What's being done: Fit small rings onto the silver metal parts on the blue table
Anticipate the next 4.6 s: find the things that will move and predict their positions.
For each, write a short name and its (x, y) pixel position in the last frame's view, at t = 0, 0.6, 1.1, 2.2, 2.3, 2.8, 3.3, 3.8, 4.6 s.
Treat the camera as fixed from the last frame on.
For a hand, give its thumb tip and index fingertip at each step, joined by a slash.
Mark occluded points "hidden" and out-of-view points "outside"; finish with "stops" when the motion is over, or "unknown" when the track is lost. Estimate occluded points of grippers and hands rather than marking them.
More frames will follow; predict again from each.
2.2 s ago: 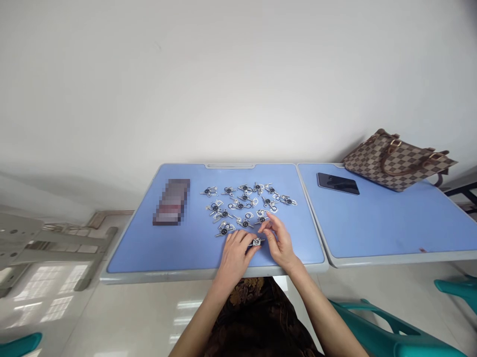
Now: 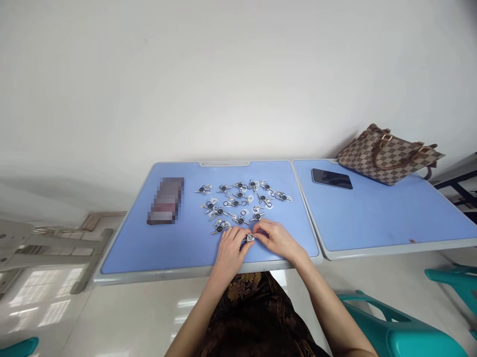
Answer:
right hand: (256, 234)/(253, 236) (266, 219)/(257, 214) (263, 221)/(261, 219) (257, 226)/(256, 214) (259, 226)/(255, 215) (258, 224)/(254, 208) (257, 232)/(254, 225) (253, 233)/(251, 232) (262, 219)/(261, 218)

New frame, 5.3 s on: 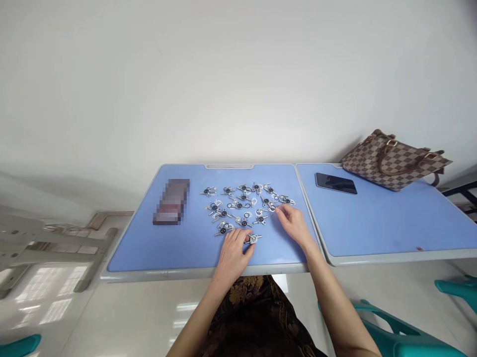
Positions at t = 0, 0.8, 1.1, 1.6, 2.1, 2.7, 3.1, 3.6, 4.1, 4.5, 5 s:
right hand: (277, 209)/(276, 213) (258, 235)/(255, 235) (259, 233)/(255, 236) (251, 243)/(242, 235) (257, 238)/(247, 227) (252, 238)/(244, 225) (253, 236)/(245, 219) (252, 237)/(244, 223) (256, 236)/(247, 217) (255, 235)/(248, 219) (256, 233)/(252, 214)

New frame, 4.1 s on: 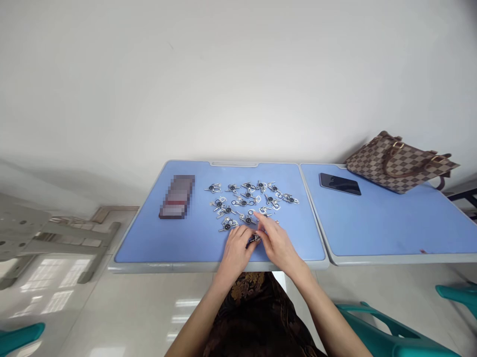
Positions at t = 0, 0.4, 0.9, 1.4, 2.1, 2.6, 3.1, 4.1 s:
small silver washer: hidden hidden hidden hidden hidden (259, 232) (275, 218) hidden
right hand: (260, 232)/(252, 213) (259, 231)/(253, 215) (261, 230)/(257, 210) (264, 231)/(255, 218) (277, 223)/(271, 215) (261, 238)/(261, 239) (275, 220)/(275, 219) (269, 235)/(263, 226)

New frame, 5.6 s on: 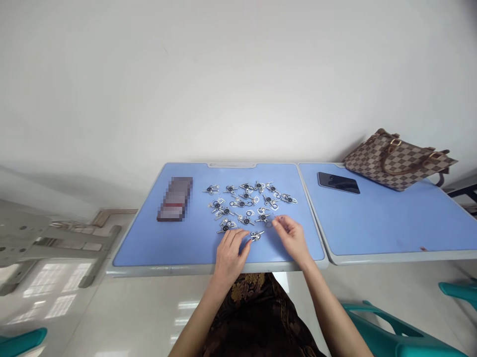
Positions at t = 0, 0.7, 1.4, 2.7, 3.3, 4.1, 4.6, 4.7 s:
small black ring: hidden hidden hidden (245, 236) (275, 226) (287, 227) (284, 227) (283, 223)
left hand: (248, 240)/(251, 235) (256, 240)/(259, 236) (255, 239)/(258, 238) (245, 238)/(246, 235) (271, 227)/(277, 221) (249, 232)/(249, 227) (255, 239)/(257, 234) (257, 239)/(259, 234)
right hand: (274, 222)/(273, 227) (284, 215)/(284, 216) (273, 227)/(270, 227) (287, 212)/(285, 212) (301, 207)/(294, 207) (304, 208)/(296, 215) (286, 229)/(286, 224) (285, 224)/(284, 221)

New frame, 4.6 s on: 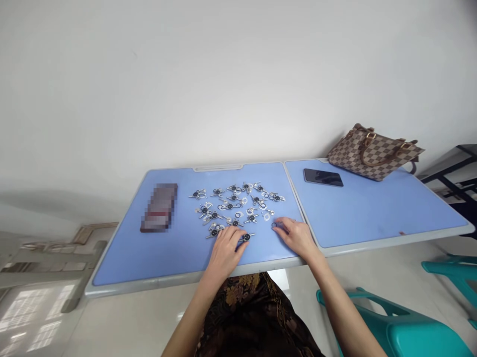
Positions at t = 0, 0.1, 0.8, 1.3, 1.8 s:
silver metal part with black center: (246, 237) (247, 237) (272, 222) stops
left hand: (245, 241)/(247, 236) (247, 241)/(249, 236) (269, 225)/(274, 218) (177, 222)/(180, 219) (204, 234)/(200, 250)
right hand: (276, 228)/(275, 223) (275, 224)/(274, 220) (282, 211)/(280, 212) (293, 214)/(287, 215) (303, 206)/(296, 209)

